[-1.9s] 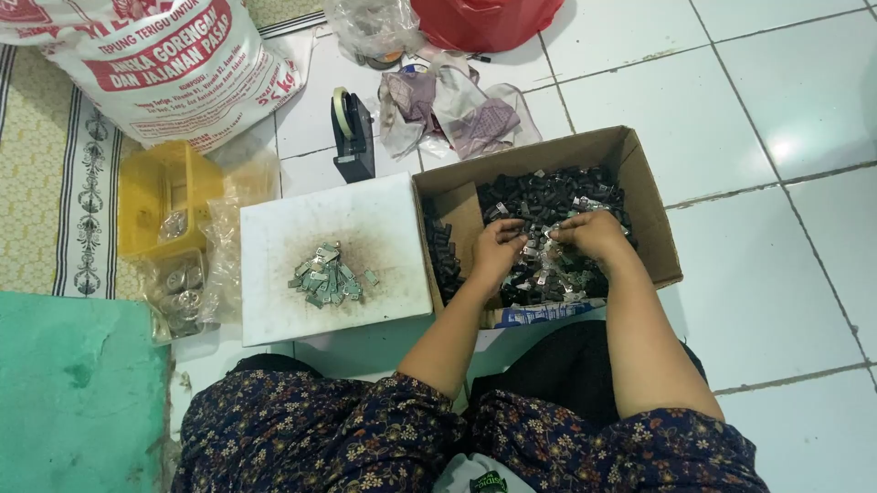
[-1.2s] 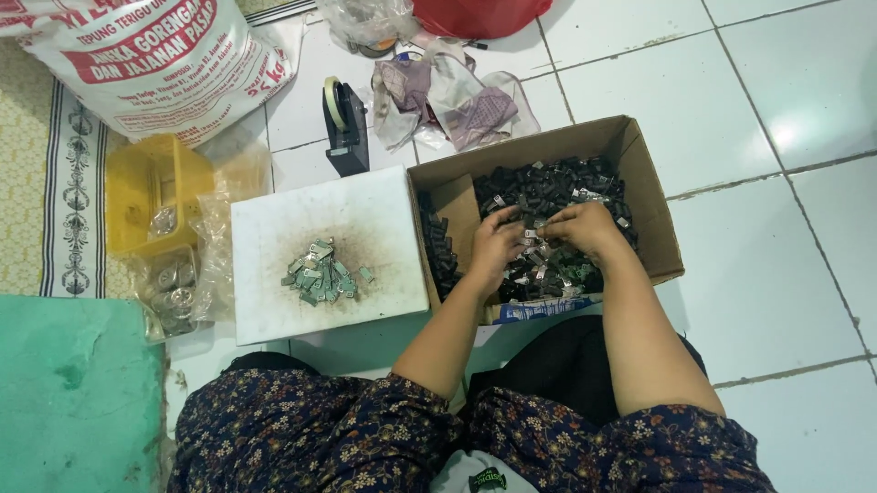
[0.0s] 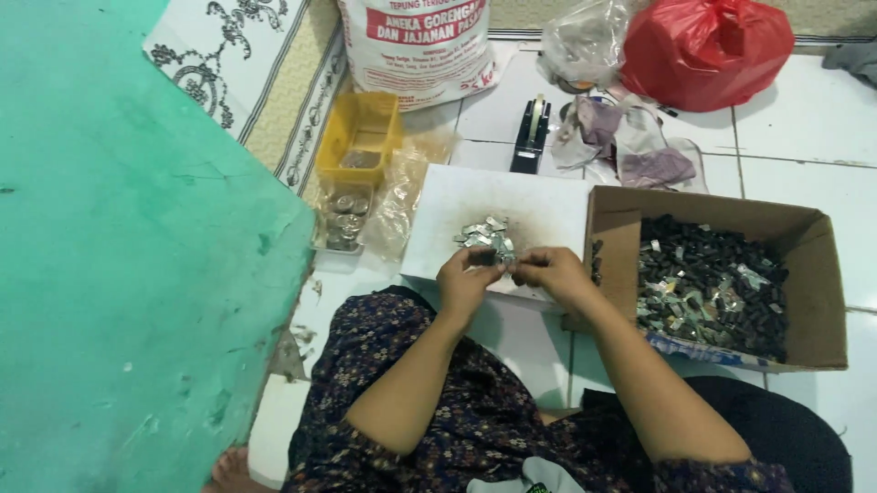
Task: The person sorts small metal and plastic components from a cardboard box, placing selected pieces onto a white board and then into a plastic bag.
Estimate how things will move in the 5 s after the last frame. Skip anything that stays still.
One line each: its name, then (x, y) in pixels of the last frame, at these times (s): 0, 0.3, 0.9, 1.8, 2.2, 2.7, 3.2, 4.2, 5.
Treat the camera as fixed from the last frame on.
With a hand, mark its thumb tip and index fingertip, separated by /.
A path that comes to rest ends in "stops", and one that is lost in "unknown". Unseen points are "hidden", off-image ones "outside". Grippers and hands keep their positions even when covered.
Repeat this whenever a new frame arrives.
bunch of small silver metal pieces: (503, 260) (481, 242) (482, 245) hidden hidden hidden hidden hidden hidden
left hand: (504, 270)/(489, 250) (481, 250)/(474, 232) (456, 237)/(458, 220) (672, 295)/(680, 289) (665, 295)/(666, 286) (654, 277)/(670, 259) (669, 279)/(671, 260) (671, 272)/(658, 252) (664, 271)/(656, 261)
right hand: (516, 273)/(515, 268) (495, 247)/(498, 237) (521, 241)/(516, 228) (696, 311)/(691, 301) (718, 290)/(713, 284) (709, 284)/(702, 290) (698, 285)/(699, 293) (687, 280)/(690, 266) (716, 292)/(716, 290)

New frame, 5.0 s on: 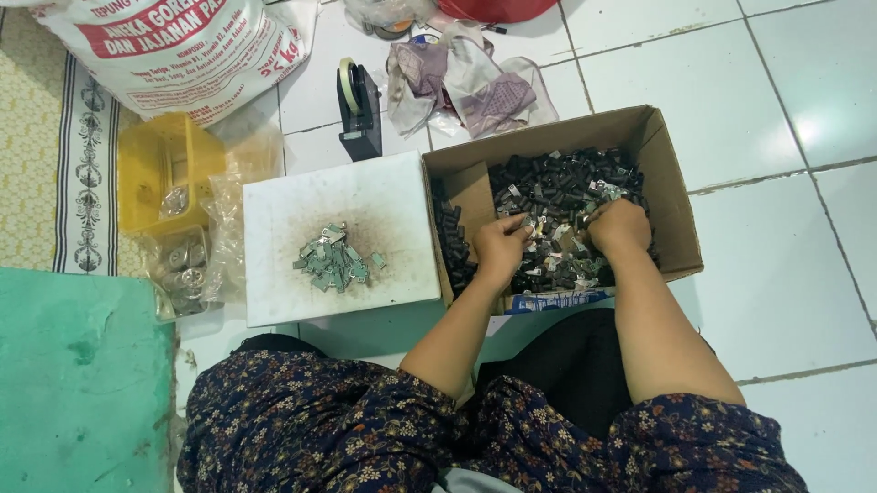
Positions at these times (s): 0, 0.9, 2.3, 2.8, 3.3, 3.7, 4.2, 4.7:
bunch of small silver metal pieces: (529, 226) (531, 230) (465, 230) (335, 263) (343, 267) hidden hidden hidden
left hand: (529, 228)/(523, 217) (530, 236)/(531, 219) (469, 246)/(457, 218) (342, 277)/(321, 250) (331, 286)/(319, 264) (326, 282)/(318, 261) (472, 257)/(475, 239) (571, 272)/(571, 240)
right hand: (595, 225)/(596, 222) (588, 228)/(597, 225) (482, 238)/(480, 219) (347, 269)/(351, 250) (385, 275)/(385, 252) (411, 242)/(400, 217) (600, 237)/(597, 221) (603, 249)/(606, 246)

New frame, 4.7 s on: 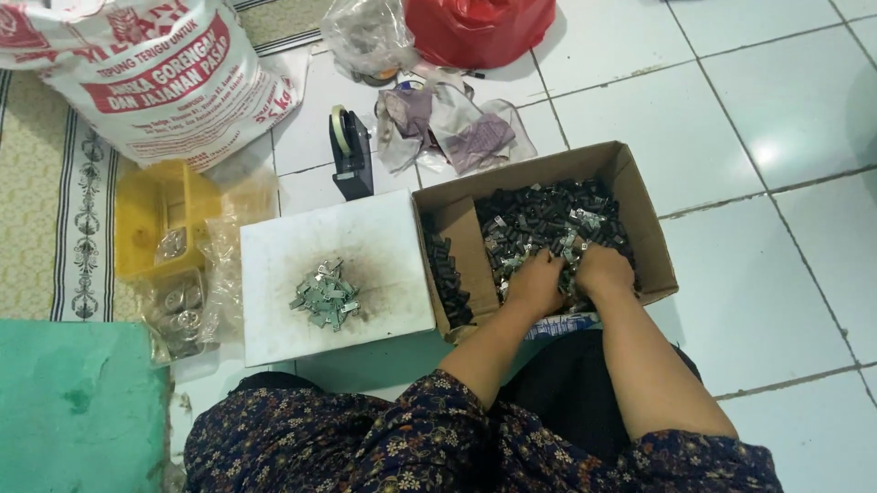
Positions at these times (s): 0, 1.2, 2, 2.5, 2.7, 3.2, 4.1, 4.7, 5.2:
bunch of small silver metal pieces: hidden (552, 263) (550, 256) (548, 259) (550, 254) (550, 248) (415, 308) (309, 299) (310, 306)
left hand: (561, 295)/(560, 264) (545, 260)/(543, 249) (547, 263)/(541, 248) (553, 260)/(544, 245) (547, 255)/(542, 246) (548, 255)/(544, 249) (419, 321)/(413, 301) (309, 315)/(297, 300) (295, 317)/(284, 302)
right hand: (591, 272)/(594, 268) (557, 263)/(561, 245) (562, 252)/(567, 236) (559, 265)/(559, 248) (555, 260)/(556, 243) (558, 250)/(558, 236) (431, 313)/(431, 293) (334, 300)/(340, 283) (353, 290)/(354, 275)

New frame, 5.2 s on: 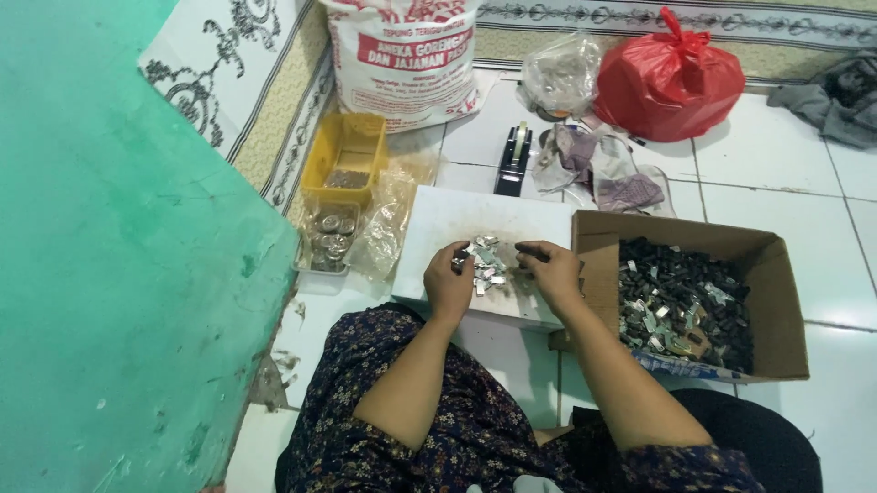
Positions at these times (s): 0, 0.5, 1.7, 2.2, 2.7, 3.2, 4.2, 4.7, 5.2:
bunch of small silver metal pieces: hidden hidden hidden hidden (669, 299) (678, 300) (549, 283) (491, 256) (490, 266)
left hand: (469, 261)/(466, 245) (619, 296)/(630, 280) (653, 314)/(661, 312) (654, 313)/(660, 312) (665, 299)/(663, 295) (667, 294)/(659, 289) (551, 279)/(542, 273) (478, 262)/(479, 247) (478, 273)/(478, 262)
right hand: (518, 260)/(521, 248) (707, 296)/(713, 284) (693, 316)/(688, 316) (689, 318)/(688, 314) (690, 309)/(695, 302) (694, 294)/(698, 292) (550, 289)/(548, 282) (506, 270)/(501, 255) (511, 274)/(506, 258)

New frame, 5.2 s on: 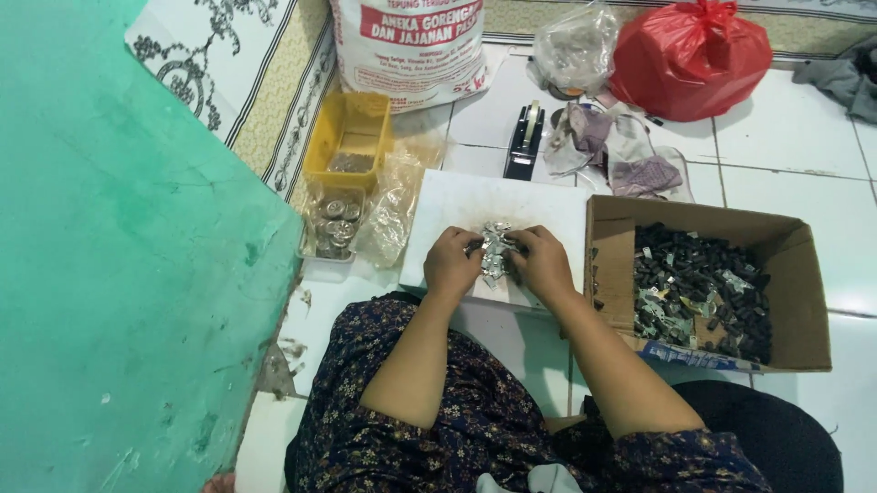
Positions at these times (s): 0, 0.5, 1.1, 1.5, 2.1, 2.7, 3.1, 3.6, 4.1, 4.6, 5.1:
bunch of small silver metal pieces: hidden hidden hidden hidden hidden (677, 302) (670, 298) (667, 297) (682, 283) (666, 267) (513, 242)
left hand: (480, 255)/(480, 244) (557, 248)/(567, 239) (657, 301)/(663, 299) (650, 309)/(658, 295) (651, 310)/(657, 299) (661, 308)/(666, 298) (661, 311)/(665, 292) (659, 310)/(663, 293) (671, 284)/(679, 275) (669, 278)/(659, 259) (511, 260)/(503, 235)
right hand: (514, 257)/(510, 239) (632, 239)/(632, 222) (698, 314)/(693, 308) (695, 313)/(690, 309) (694, 308)/(697, 304) (678, 327)/(678, 310) (678, 321)/(674, 314) (665, 317)/(674, 314) (683, 293)/(680, 291) (671, 272)/(666, 270) (516, 254)/(516, 250)

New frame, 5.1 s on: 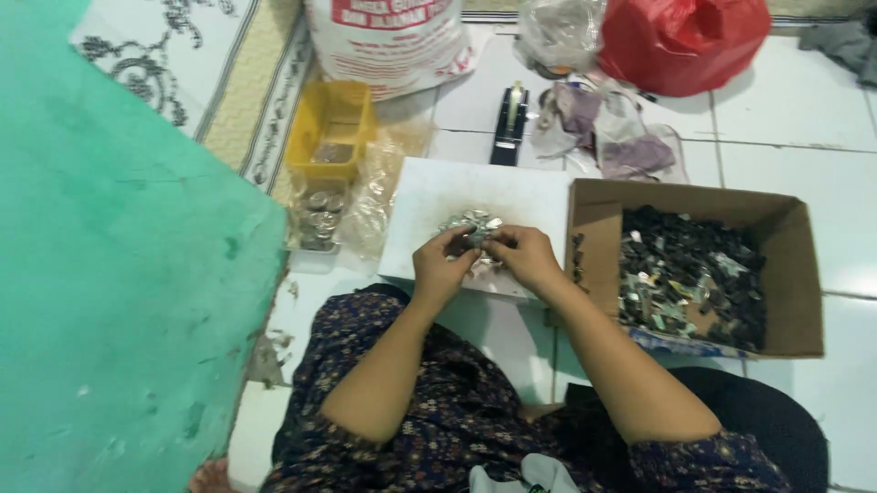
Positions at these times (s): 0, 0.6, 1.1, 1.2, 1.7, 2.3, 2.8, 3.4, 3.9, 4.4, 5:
left hand: (479, 255)/(471, 230) (461, 248)/(461, 230) (458, 232)/(462, 216) (486, 239)/(492, 223) (666, 284)/(675, 279) (652, 302)/(647, 291) (667, 269)/(699, 241) (663, 293)/(656, 272) (658, 262)/(671, 246) (652, 287)/(651, 279) (671, 255)/(665, 252)
right hand: (486, 249)/(487, 244) (478, 249)/(482, 231) (535, 233)/(532, 215) (591, 233)/(587, 216) (692, 290)/(693, 276) (673, 300)/(678, 305) (713, 267)/(721, 248) (687, 281)/(679, 272) (681, 261)/(693, 237) (682, 279)/(670, 268) (666, 268)/(669, 264)

